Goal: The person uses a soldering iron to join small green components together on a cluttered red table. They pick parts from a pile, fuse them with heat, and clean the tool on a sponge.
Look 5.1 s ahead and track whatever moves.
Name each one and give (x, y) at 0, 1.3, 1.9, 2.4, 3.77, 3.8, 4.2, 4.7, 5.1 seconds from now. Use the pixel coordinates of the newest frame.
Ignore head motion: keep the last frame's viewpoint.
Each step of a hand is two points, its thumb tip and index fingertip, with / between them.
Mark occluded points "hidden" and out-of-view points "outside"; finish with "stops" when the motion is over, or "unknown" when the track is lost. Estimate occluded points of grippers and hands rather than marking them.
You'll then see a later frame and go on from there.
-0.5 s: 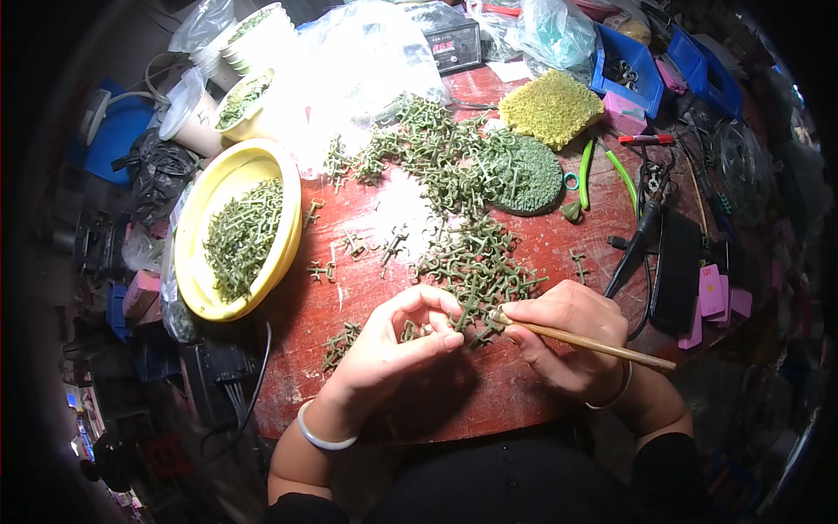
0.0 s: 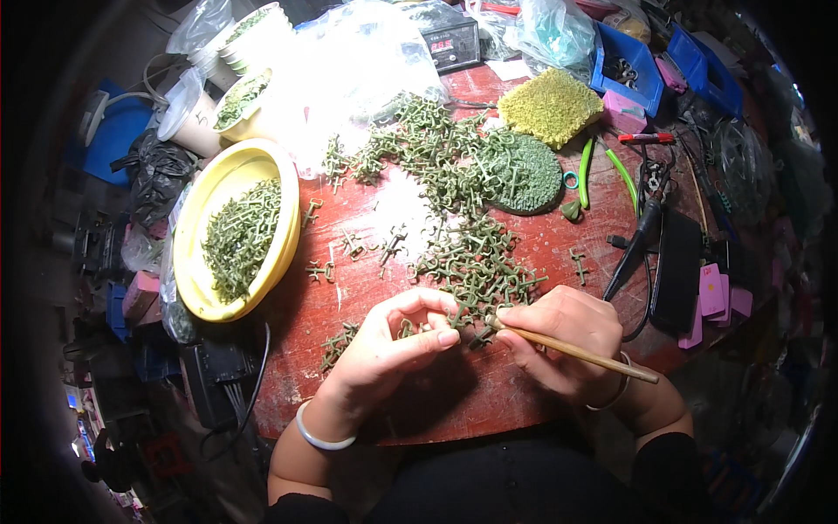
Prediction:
wooden-handled craft knife: (574, 350) (512, 285) (525, 294) (520, 316) (583, 326) (578, 329) (578, 311) (536, 335) (528, 342)
small green cross-shaped part: hidden hidden hidden (474, 327) (469, 313) (469, 315) (476, 339) (480, 369) (484, 369)
handful of small green parts: (410, 327) (409, 327) (402, 318) (404, 321) (409, 325) (409, 325) (419, 339) (406, 337) (394, 335)
left hand: (453, 337)/(455, 309) (452, 332)/(442, 336) (448, 316)/(444, 314) (448, 325)/(442, 317) (457, 340)/(455, 299) (458, 341)/(456, 299) (467, 362)/(474, 326) (461, 374)/(474, 352) (464, 376)/(471, 350)
right hand: (502, 335)/(505, 316) (510, 275)/(498, 261) (505, 284)/(506, 266) (497, 313)/(496, 299) (532, 313)/(520, 305) (526, 322)/(517, 311) (525, 288)/(516, 275) (520, 344)/(517, 322) (518, 340)/(510, 321)

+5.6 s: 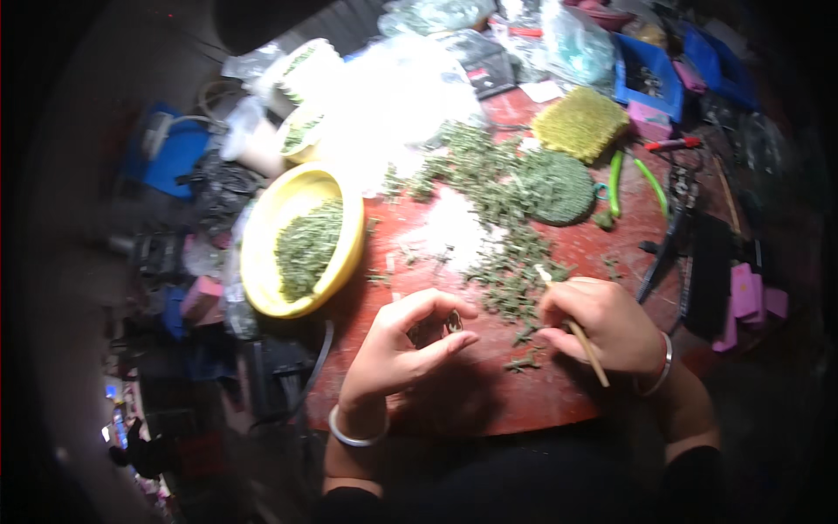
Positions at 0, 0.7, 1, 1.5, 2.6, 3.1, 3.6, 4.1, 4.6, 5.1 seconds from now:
wooden-handled craft knife: (574, 325) (567, 323) (573, 295) hidden (632, 381) (627, 389) stops
black soldering iron: (672, 238) (672, 238) (672, 238) (665, 251) (603, 352) (595, 365) stops
small green cross-shaped part: (522, 363) (522, 363) (522, 363) (522, 363) (548, 364) (546, 356) stops
left hand: (470, 342)/(468, 318) (274, 230)/(263, 222) (453, 351)/(455, 345) (473, 370)/(472, 361) (515, 365)/(530, 358) (508, 360)/(524, 351) stops
right hand: (544, 336)/(552, 317) (542, 330)/(549, 315) (543, 287)/(554, 278) (659, 221)/(684, 235) (607, 371)/(621, 350) (601, 387)/(616, 359) stops

